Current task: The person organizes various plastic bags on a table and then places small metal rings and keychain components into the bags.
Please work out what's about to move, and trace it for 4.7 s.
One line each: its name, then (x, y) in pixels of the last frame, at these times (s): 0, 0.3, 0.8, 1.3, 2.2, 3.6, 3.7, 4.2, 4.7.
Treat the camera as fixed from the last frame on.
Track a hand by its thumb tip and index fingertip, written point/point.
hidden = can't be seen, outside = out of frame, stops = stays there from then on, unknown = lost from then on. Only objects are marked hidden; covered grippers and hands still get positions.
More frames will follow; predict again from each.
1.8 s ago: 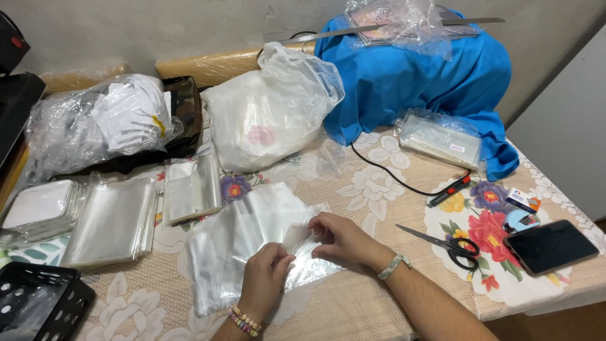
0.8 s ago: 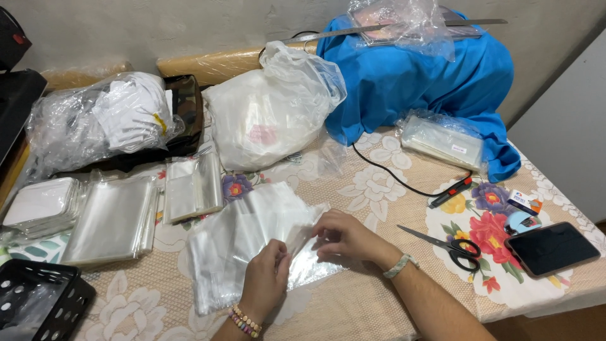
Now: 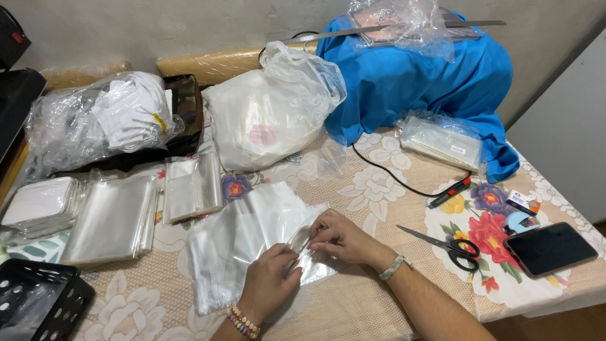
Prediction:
left hand: (301, 269)/(300, 258) (309, 270)/(298, 262) (279, 259)/(287, 261) (295, 259)/(297, 255) (281, 255)/(283, 260) (275, 267)/(285, 257) (288, 265)/(291, 266) (283, 252)/(289, 242) (287, 250)/(285, 222)
right hand: (310, 250)/(310, 252) (307, 244)/(310, 247) (327, 272)/(312, 253) (312, 240)/(311, 243) (324, 232)/(319, 224) (342, 266)/(324, 247) (334, 261)/(328, 253) (343, 196)/(333, 202) (325, 208)/(317, 215)

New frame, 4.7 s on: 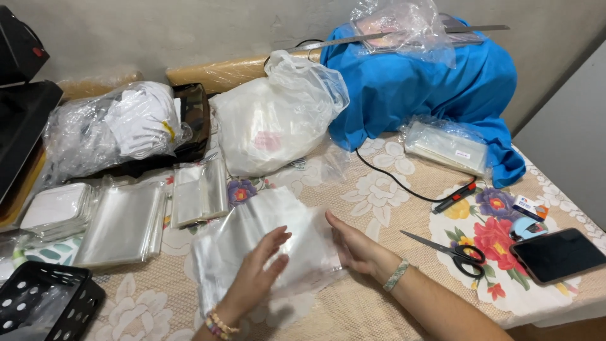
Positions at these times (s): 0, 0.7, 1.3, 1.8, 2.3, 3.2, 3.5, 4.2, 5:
stack of clear plastic bags: (265, 246) (274, 251) (281, 265) (290, 253) (299, 218) (303, 225) (280, 241) (279, 225) (297, 233)
left hand: (288, 256)/(287, 228) (281, 204)/(260, 199) (289, 217)/(281, 209) (277, 218)/(275, 207) (213, 215)/(261, 208) (265, 220)/(266, 218) (229, 211)/(261, 212) (280, 232)/(262, 210) (298, 244)/(293, 225)
right hand: (327, 213)/(319, 221) (293, 271)/(306, 282) (297, 251)/(295, 245) (308, 251)/(308, 244) (327, 209)/(322, 210) (320, 223)/(327, 222) (310, 250)/(294, 228) (314, 243)/(311, 207) (293, 254)/(297, 235)

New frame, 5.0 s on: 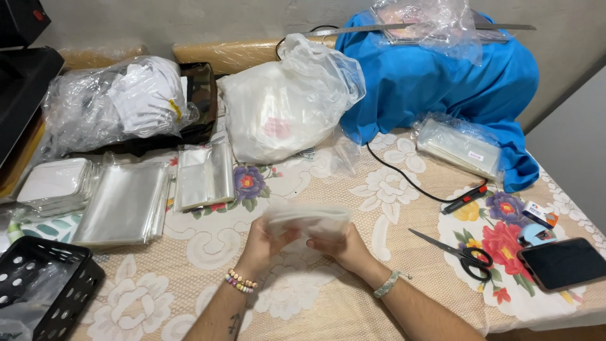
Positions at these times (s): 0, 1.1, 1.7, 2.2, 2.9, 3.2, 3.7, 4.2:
stack of clear plastic bags: (306, 224) (297, 208) (415, 152) (415, 154) (422, 151) (423, 151) (402, 157) (388, 162)
small clear plastic bag: (339, 156) (339, 156) (342, 151) (327, 164) (306, 259) stops
clear plastic packaging sleeve: hidden hidden hidden (350, 158) (350, 158) (356, 174) (322, 205) (313, 203)
left hand: (306, 234)/(302, 216) (295, 218)/(302, 225) (350, 168)/(334, 146) (308, 162)/(299, 130) (342, 179)/(328, 156) (344, 200)/(340, 174) (286, 214)/(302, 196) (330, 223)/(326, 215)
right hand: (301, 244)/(305, 226) (320, 217)/(312, 208) (412, 171)/(408, 171) (410, 179)/(404, 174) (418, 173)/(413, 169) (418, 174)/(410, 168) (402, 178)/(397, 179) (392, 180)/(389, 179)

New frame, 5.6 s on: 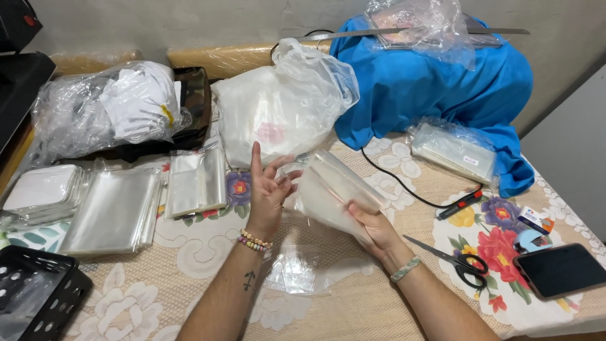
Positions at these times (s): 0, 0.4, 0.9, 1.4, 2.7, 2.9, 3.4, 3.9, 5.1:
stack of clear plastic bags: (338, 192) (335, 193) (357, 220) (406, 250) (356, 221) (352, 260) (364, 243) (364, 205) (369, 185)
clear plastic packaging sleeve: (295, 185) (285, 186) (326, 214) (355, 236) (287, 178) (318, 230) (304, 206) (282, 183) (269, 202)
left hand: (289, 180)/(253, 145) (264, 179)/(257, 172) (300, 203)/(287, 174) (333, 239)/(324, 201) (294, 182)/(278, 193) (308, 226)/(306, 227) (295, 180)/(299, 197) (266, 178)/(269, 183) (243, 192)/(240, 171)
right hand: (355, 211)/(350, 201) (355, 206)/(353, 197) (358, 222)/(346, 205) (396, 230)/(380, 231) (369, 211)/(360, 207) (364, 230)/(355, 221) (367, 227)/(355, 205) (378, 211)/(366, 196) (381, 201)/(379, 188)

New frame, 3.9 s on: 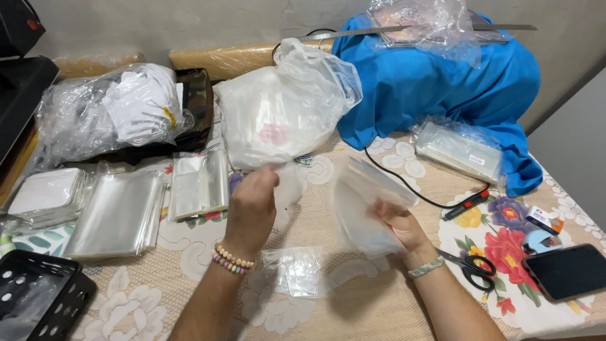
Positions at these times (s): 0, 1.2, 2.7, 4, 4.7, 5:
stack of clear plastic bags: (369, 207) (375, 187) (351, 226) (349, 219) (341, 216) (334, 223)
clear plastic packaging sleeve: (287, 187) (274, 205) (295, 222) (278, 222) (290, 202) (288, 196)
left hand: (271, 181)/(274, 186) (248, 196)/(244, 174) (304, 235)/(310, 195) (307, 244)/(320, 203) (293, 238)/(314, 189) (298, 236)/(316, 185)
right hand: (384, 213)/(372, 197) (387, 203)/(385, 190) (370, 219)/(365, 207) (366, 216)/(366, 208) (352, 215)/(352, 200) (341, 220)/(338, 201)

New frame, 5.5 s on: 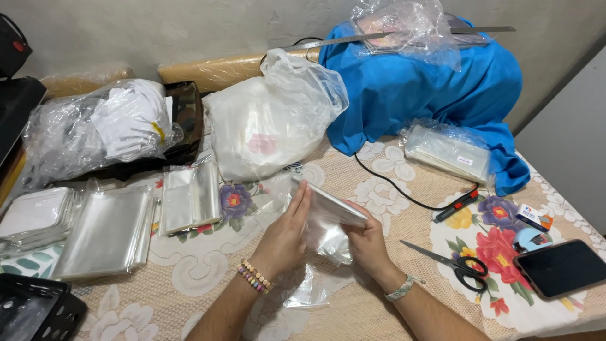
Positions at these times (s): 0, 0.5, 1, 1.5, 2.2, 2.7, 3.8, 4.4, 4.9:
stack of clear plastic bags: (329, 222) (329, 222) (342, 198) (326, 207) (326, 208) (315, 213) (317, 205) (313, 227) (308, 230)
clear plastic packaging sleeve: (286, 201) (287, 200) (299, 195) (298, 202) (300, 208) (294, 208) (304, 206) (303, 234) (303, 236)
left hand: (292, 243)/(311, 188) (293, 238)/(309, 186) (293, 221)/(306, 187) (256, 181)/(278, 183) (323, 217)/(323, 224) (291, 201)/(289, 195) (337, 234)/(333, 252) (344, 221)/(337, 216) (356, 226)/(357, 217)
right hand: (337, 222)/(337, 205) (337, 224)/(334, 208) (350, 208)/(354, 200) (351, 219)/(354, 202) (346, 218)/(335, 226) (327, 227)/(320, 220) (345, 217)/(332, 226) (331, 230)/(319, 233) (330, 233)/(316, 237)

